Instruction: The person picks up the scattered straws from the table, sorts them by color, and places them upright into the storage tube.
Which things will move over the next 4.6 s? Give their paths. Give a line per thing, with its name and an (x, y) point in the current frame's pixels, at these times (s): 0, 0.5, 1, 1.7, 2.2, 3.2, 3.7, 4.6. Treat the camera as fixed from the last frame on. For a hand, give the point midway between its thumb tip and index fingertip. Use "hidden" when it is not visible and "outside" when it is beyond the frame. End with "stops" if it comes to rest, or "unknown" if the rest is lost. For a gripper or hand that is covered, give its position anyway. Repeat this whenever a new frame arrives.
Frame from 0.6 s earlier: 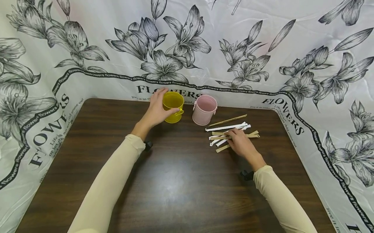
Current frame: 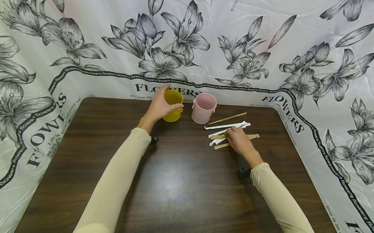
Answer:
brown paper-wrapped straw: (235, 136) (234, 136) (229, 126) (222, 92) (193, 86) (185, 99) stops
right hand: (222, 137) (221, 135) (220, 122) (218, 90) (193, 81) (195, 98) (211, 123) (224, 137)

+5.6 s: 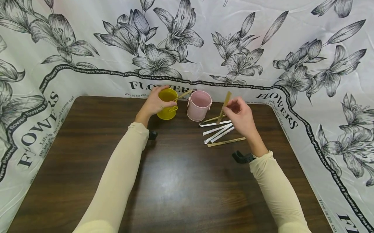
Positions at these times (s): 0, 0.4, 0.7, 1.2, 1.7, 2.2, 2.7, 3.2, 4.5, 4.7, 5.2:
brown paper-wrapped straw: (224, 108) (214, 96) (202, 84) (182, 92) (181, 98) stops
brown paper-wrapped straw: (230, 141) (230, 141) (230, 141) (230, 141) (230, 141) (230, 141) (230, 141) (230, 141) (225, 128) (221, 121) (205, 92)
right hand: (222, 107) (215, 88) (200, 81) (179, 90) (179, 91) (199, 102) (213, 128) (216, 143) (212, 118) (215, 109) (218, 84)

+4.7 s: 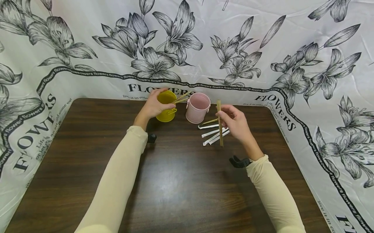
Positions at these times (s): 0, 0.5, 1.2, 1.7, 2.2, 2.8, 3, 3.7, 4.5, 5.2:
brown paper-wrapped straw: (220, 123) (205, 94) (181, 89) (178, 91) (179, 97) stops
brown paper-wrapped straw: (221, 118) (221, 118) (221, 118) (221, 118) (221, 118) (221, 118) (222, 118) (221, 120) (219, 122) (216, 102)
right hand: (214, 111) (217, 86) (185, 83) (181, 84) (190, 85) (215, 114) (213, 118) (209, 123) (205, 123) (214, 99)

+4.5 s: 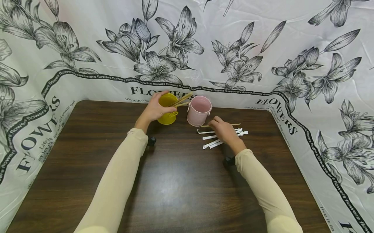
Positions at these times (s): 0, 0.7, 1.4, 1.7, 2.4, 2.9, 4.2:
brown paper-wrapped straw: (220, 125) (217, 105) (200, 88) (185, 93) (181, 99) (182, 102) (182, 102)
left hand: (168, 99) (168, 99) (168, 99) (168, 99) (168, 99) (169, 100) (194, 111)
right hand: (206, 126) (215, 102) (202, 85) (189, 88) (184, 88) (209, 107) (214, 144)

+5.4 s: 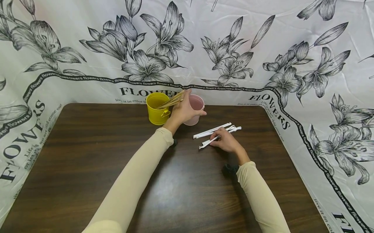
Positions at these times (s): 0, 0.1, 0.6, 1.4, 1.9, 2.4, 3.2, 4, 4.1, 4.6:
white paper-wrapped straw: (218, 137) (218, 137) (218, 136) (222, 132) (221, 117) (228, 97) (206, 104) stops
right hand: (208, 144) (207, 143) (208, 141) (211, 134) (213, 113) (227, 92) (209, 97) (214, 125) (212, 131) (207, 137)

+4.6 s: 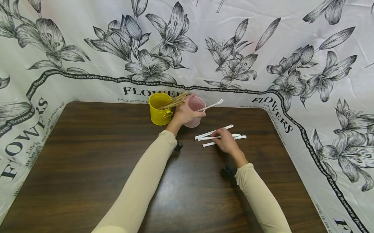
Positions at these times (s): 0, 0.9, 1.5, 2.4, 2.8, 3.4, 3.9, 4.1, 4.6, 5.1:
white paper-wrapped straw: (219, 137) (223, 132) (235, 112) (213, 94) (208, 96) (209, 103) stops
white paper-wrapped straw: (225, 141) (225, 141) (225, 141) (225, 141) (225, 141) (225, 141) (225, 141) (225, 141) (224, 152) (224, 152)
right hand: (208, 138) (212, 130) (231, 109) (214, 90) (206, 93) (220, 100) (214, 128) (210, 137) (207, 147) (207, 150)

